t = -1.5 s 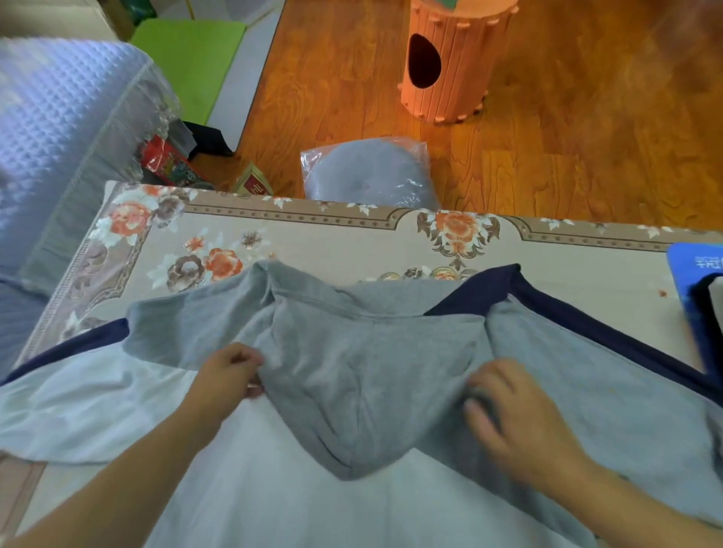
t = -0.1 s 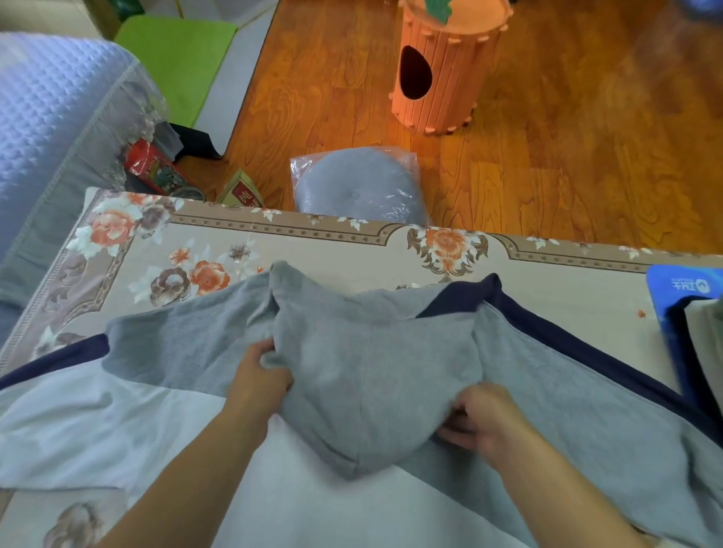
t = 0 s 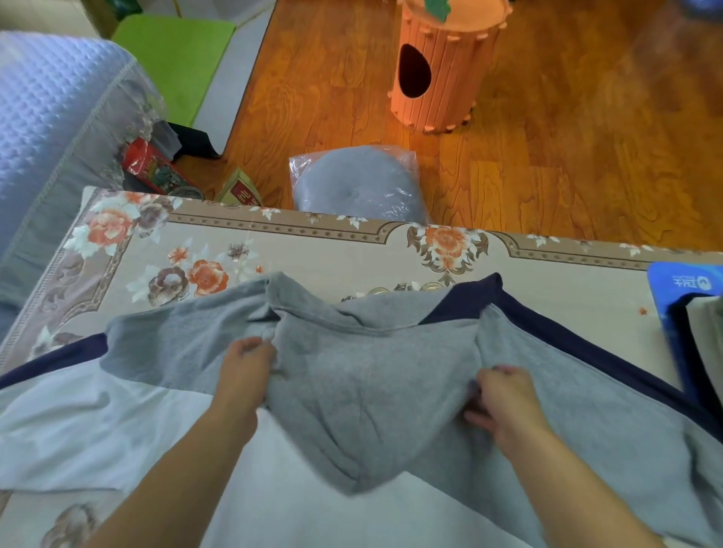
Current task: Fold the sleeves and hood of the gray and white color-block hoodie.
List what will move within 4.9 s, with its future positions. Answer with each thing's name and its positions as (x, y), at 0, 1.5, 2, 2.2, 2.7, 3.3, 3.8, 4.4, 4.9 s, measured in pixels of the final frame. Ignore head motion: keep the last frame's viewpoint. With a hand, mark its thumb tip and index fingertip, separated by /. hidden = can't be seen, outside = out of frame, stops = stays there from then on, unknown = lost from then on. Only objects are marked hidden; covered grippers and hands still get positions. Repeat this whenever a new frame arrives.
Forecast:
gray and white color-block hoodie: (361, 446) (364, 465) (368, 449) (365, 453) (367, 447) (367, 445) (371, 439) (378, 434) (368, 442)
left hand: (271, 349)/(268, 334) (290, 337)/(302, 331) (295, 366)/(304, 355) (287, 369)/(306, 368) (278, 358)/(298, 339) (277, 353)/(295, 336) (281, 350)/(291, 345) (294, 359)/(272, 334) (266, 366)/(272, 369)
right hand: (474, 378)/(475, 368) (481, 355)/(479, 337) (482, 342)/(471, 340) (447, 364)/(447, 358) (457, 351)/(455, 351) (437, 353)/(443, 341) (467, 337)/(466, 333) (470, 351)/(492, 333) (463, 327)/(467, 325)

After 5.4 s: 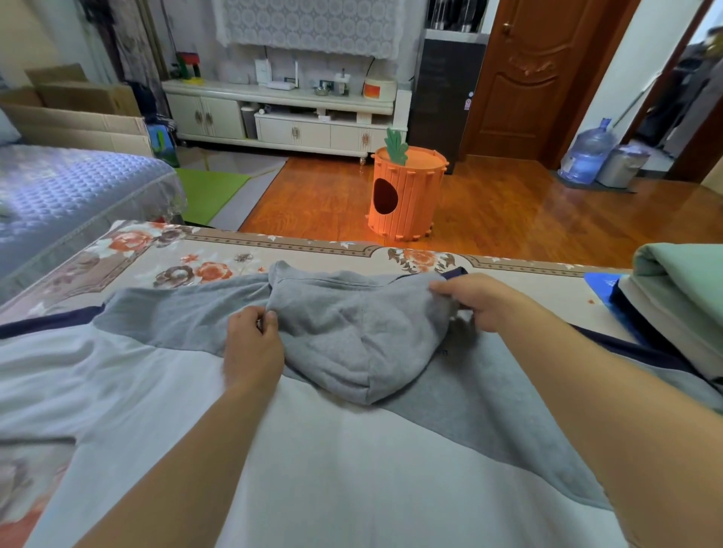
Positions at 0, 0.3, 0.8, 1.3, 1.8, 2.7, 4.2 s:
gray and white color-block hoodie: (361, 407) (363, 403) (352, 396) (352, 410) (355, 401) (330, 407) (368, 452)
left hand: (268, 309)/(275, 321) (265, 309)/(273, 325) (294, 259)/(286, 272) (310, 312)/(284, 285) (352, 310)/(349, 279) outside (107, 451)/(113, 436)
right hand: (427, 288)/(435, 297) (441, 274)/(439, 283) (436, 293)/(442, 294) (418, 326)/(454, 288) (372, 287)/(383, 261) (262, 359)/(275, 321) (327, 414)/(303, 369)

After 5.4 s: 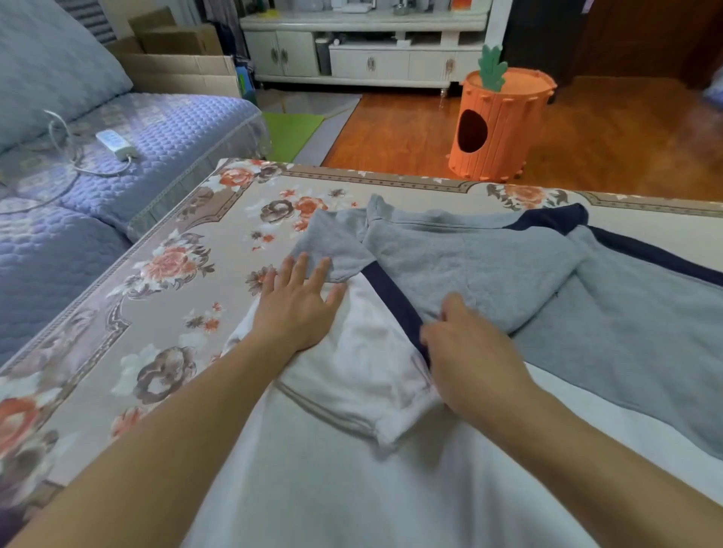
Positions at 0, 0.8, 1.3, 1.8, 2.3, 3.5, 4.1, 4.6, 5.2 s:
gray and white color-block hoodie: (469, 373) (476, 379) (465, 374) (541, 393) (480, 393) (463, 376) (470, 380) (480, 408) (452, 379)
left hand: (338, 284)/(324, 257) (600, 374)/(579, 336) (603, 372)/(584, 333) (586, 370)/(581, 334) (537, 360)/(496, 329) (526, 368)/(542, 366) (520, 380)/(514, 388) (356, 390)/(353, 370) (222, 363)/(209, 373)
right hand: (424, 343)/(420, 332) outside outside outside (652, 317)/(645, 298) (621, 237)/(614, 228) (549, 340)/(554, 298) (635, 336)/(633, 310) (401, 229)/(409, 203)

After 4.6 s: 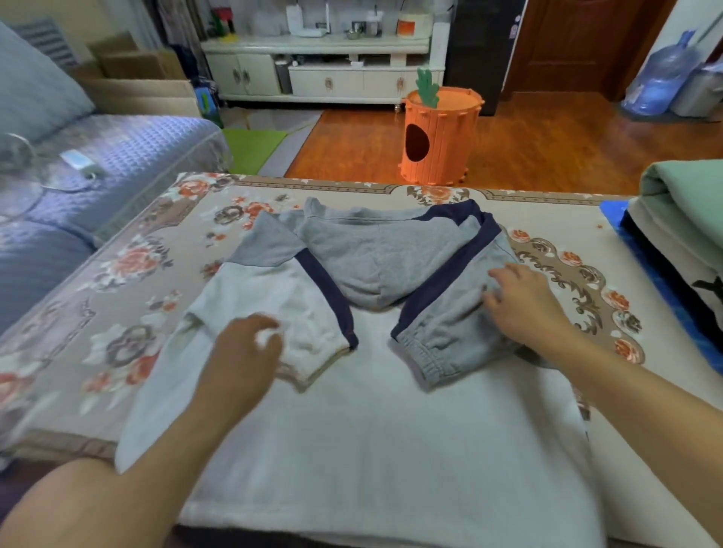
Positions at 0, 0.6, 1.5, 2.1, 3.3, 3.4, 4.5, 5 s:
gray and white color-block hoodie: (373, 345) (363, 332) (410, 322) (424, 338) (414, 354) (413, 356) (419, 362) (421, 359)
left hand: (277, 335)/(277, 323) (177, 330)/(167, 340) (278, 330)/(252, 322) (246, 348)/(244, 339) (189, 386)/(162, 408) (201, 430)/(189, 441) (237, 472)/(253, 432) (278, 407)/(288, 361)
right hand: (490, 288)/(494, 272) (331, 224)/(339, 203) (528, 271)/(542, 259) (632, 351)/(645, 328) (446, 490)/(425, 417) (453, 516)/(430, 431) (557, 502)/(492, 438) (560, 504)/(495, 440)

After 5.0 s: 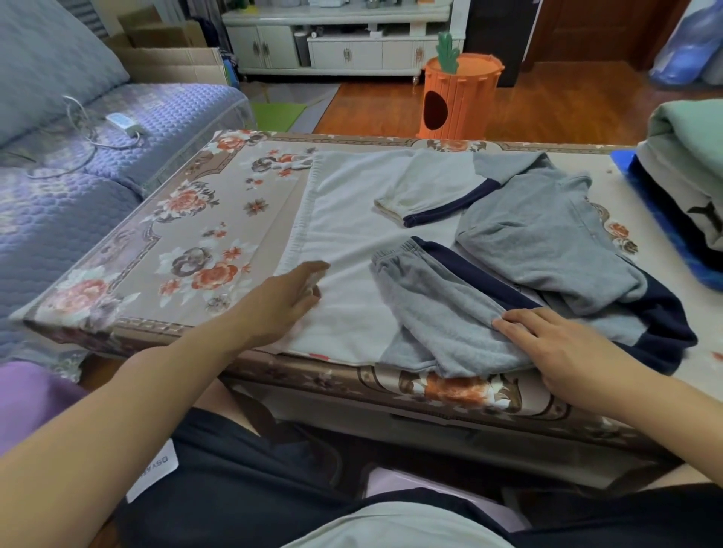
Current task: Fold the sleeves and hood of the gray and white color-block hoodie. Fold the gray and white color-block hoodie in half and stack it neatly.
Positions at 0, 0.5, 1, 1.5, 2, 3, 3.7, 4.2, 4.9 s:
gray and white color-block hoodie: (441, 251) (437, 252) (444, 254) (435, 248) (440, 258) (438, 253) (428, 270) (423, 281) (429, 294)
left hand: (322, 293)/(329, 260) (271, 366)/(311, 321) (283, 333)/(296, 331) (293, 257)/(305, 253) (462, 289)/(460, 258) (395, 322)/(400, 279) (460, 305)/(466, 270) (382, 201)/(380, 185) (284, 173)/(285, 178)
right hand: (552, 371)/(500, 327) (549, 365)/(492, 317) (554, 334)/(503, 312) (560, 256)/(533, 261) (561, 263)/(561, 247) (501, 326)/(496, 275) (503, 293)/(493, 257) (481, 192)/(472, 181) (451, 181)/(451, 177)

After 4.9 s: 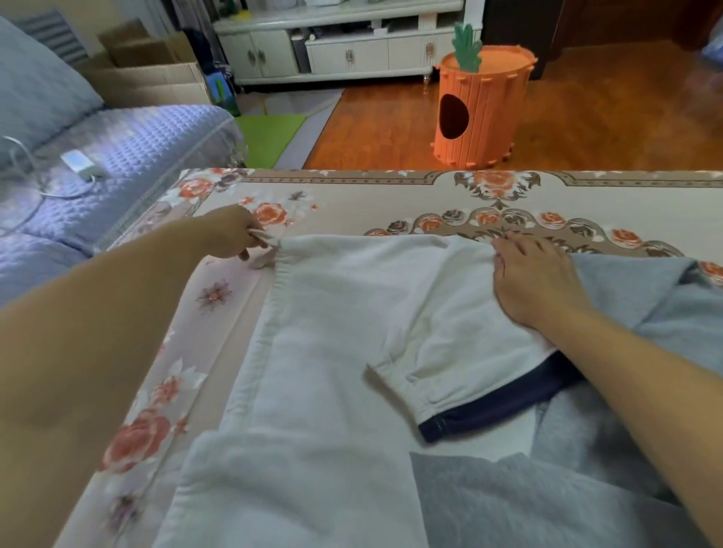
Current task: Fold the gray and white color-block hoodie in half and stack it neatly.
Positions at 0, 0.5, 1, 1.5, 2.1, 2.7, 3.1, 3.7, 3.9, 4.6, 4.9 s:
gray and white color-block hoodie: (474, 429) (475, 430) (474, 430) (469, 430) (476, 432) (480, 473) (489, 503) (511, 527) outside stops
left hand: (253, 244)/(255, 249) (260, 258)/(280, 258) (313, 250)/(329, 240) (339, 266)/(321, 262) (305, 258)/(307, 231) (285, 399)/(281, 374) (245, 375)/(264, 363) (630, 537)/(616, 440) (624, 538)/(614, 442) (634, 539)/(612, 437) (565, 439)/(557, 395)
right hand: (502, 252)/(499, 239) (501, 253)/(497, 240) (501, 254)/(499, 240) (499, 257)/(495, 240) (583, 261)/(607, 248) outside/(683, 361) outside outside (719, 377)/(680, 324) outside (626, 392)/(649, 337)

